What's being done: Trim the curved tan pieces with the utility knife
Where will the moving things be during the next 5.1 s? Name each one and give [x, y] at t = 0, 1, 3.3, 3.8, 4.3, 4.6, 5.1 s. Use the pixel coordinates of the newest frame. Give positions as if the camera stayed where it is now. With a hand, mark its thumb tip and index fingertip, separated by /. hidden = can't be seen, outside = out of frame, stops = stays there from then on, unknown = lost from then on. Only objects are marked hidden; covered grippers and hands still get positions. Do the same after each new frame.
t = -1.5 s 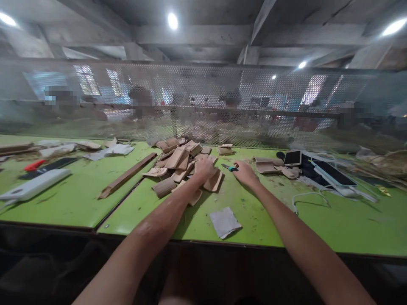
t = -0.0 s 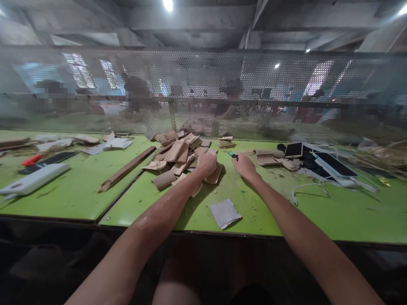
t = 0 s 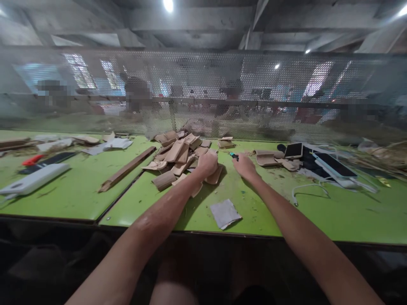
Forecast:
curved tan bamboo piece: [215, 174] hidden [214, 162] [214, 165] [216, 164] stops
right hand: [235, 158]/[235, 158] [223, 158]/[226, 161] [226, 156]/[230, 163] [230, 153]/[232, 158] [230, 155]/[228, 147] [230, 155]/[233, 146] [225, 160]/[226, 153]

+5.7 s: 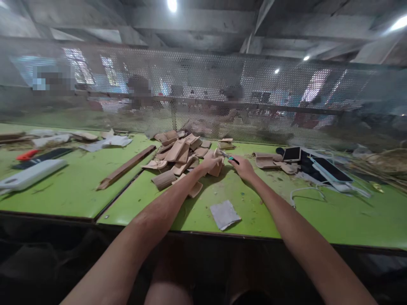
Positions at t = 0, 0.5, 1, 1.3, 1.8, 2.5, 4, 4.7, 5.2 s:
teal and black utility knife: [233, 160] [231, 161] [232, 158] [247, 154] [231, 157] [233, 157] [228, 160] [228, 158] [242, 159]
curved tan bamboo piece: [216, 164] [215, 164] [214, 162] [217, 156] [214, 160] [213, 161] [209, 162] [206, 162] [213, 165]
left hand: [224, 157]/[223, 158] [224, 154]/[221, 158] [221, 153]/[220, 158] [222, 151]/[221, 155] [220, 151]/[220, 156] [222, 153]/[219, 159] [218, 153]/[216, 157] [215, 154]/[214, 158] [217, 157]/[213, 161]
right hand: [229, 159]/[228, 156] [227, 160]/[226, 156] [227, 158]/[226, 153] [241, 153]/[240, 155] [226, 157]/[229, 159] [226, 157]/[231, 159] [223, 159]/[226, 161] [224, 159]/[229, 159] [235, 156]/[239, 160]

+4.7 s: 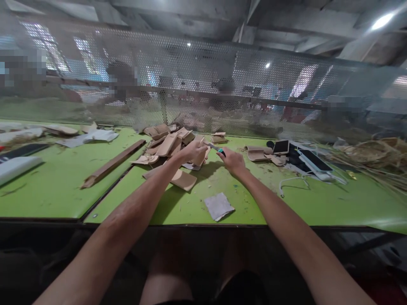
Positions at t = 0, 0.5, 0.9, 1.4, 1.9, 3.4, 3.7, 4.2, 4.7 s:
teal and black utility knife: [222, 152] [235, 152] [221, 153] [221, 153] [222, 152] [224, 152] [221, 154] [224, 152] [230, 152]
right hand: [217, 153]/[223, 153] [229, 149]/[232, 154] [216, 153]/[220, 155] [217, 152]/[222, 153] [217, 150]/[218, 153] [218, 151]/[221, 155] [216, 154]/[219, 157] [221, 150]/[225, 153] [224, 149]/[227, 156]

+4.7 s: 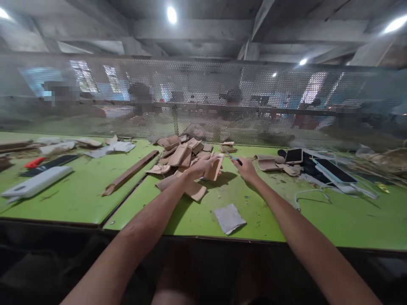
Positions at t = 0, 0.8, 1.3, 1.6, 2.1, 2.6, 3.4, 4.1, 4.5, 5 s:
teal and black utility knife: [238, 162] [241, 161] [241, 162] [239, 161] [238, 162] [238, 162] [240, 171] [265, 216] [269, 236] [268, 239]
curved tan bamboo piece: [214, 167] [213, 172] [212, 174] [216, 177] [216, 180] [216, 181] [223, 184] [254, 207] [256, 220] [255, 223]
right hand: [232, 159]/[235, 166] [234, 158]/[239, 166] [234, 158]/[238, 166] [232, 160]/[233, 164] [230, 163]/[231, 163] [232, 161]/[234, 167] [237, 174]/[241, 180] [261, 219]/[267, 227] [272, 247]/[277, 254] [268, 245]/[272, 246]

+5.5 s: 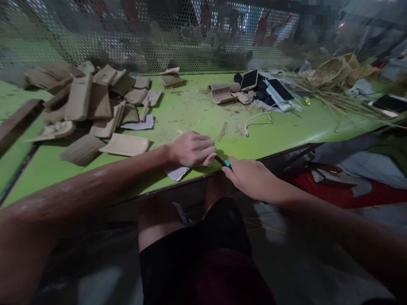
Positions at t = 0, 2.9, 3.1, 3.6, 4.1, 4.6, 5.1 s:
teal and black utility knife: [228, 165] [214, 170] [211, 170] [211, 172] [212, 172] [215, 173] [210, 171]
curved tan bamboo piece: [203, 158] [196, 158] [196, 158] [196, 159] [197, 163] stops
left hand: [215, 155]/[204, 157] [208, 156]/[197, 161] [207, 155]/[198, 161] [207, 156]/[196, 159] [210, 162]/[198, 165] stops
right hand: [224, 168]/[230, 168] [227, 177]/[219, 173] [225, 176]/[218, 172] [223, 176]/[217, 173] [224, 178]/[217, 174] [221, 176]/[221, 175] [224, 180]/[219, 179]

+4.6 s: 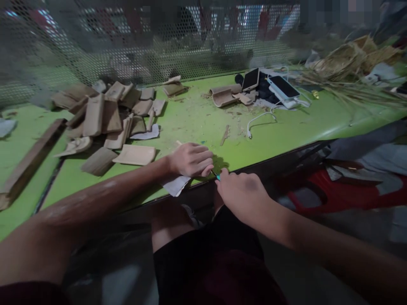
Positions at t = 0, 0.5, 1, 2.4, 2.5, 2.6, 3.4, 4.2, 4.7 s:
teal and black utility knife: [218, 178] [214, 176] [214, 176] hidden hidden [213, 171] [217, 173] [229, 176] [243, 170]
left hand: [212, 166]/[201, 168] [214, 167]/[202, 170] [215, 167]/[202, 171] [223, 162]/[210, 164] [222, 160]/[209, 163] [221, 156]/[208, 162] [223, 156]/[212, 158] [209, 165]/[198, 168] [207, 158]/[195, 164]
right hand: [224, 181]/[225, 179] [227, 184]/[223, 183] [226, 183]/[223, 181] [226, 191]/[221, 183] [227, 193]/[221, 182] [227, 193]/[220, 179] [224, 185]/[222, 182] [221, 178]/[228, 177] [224, 156]/[231, 160]

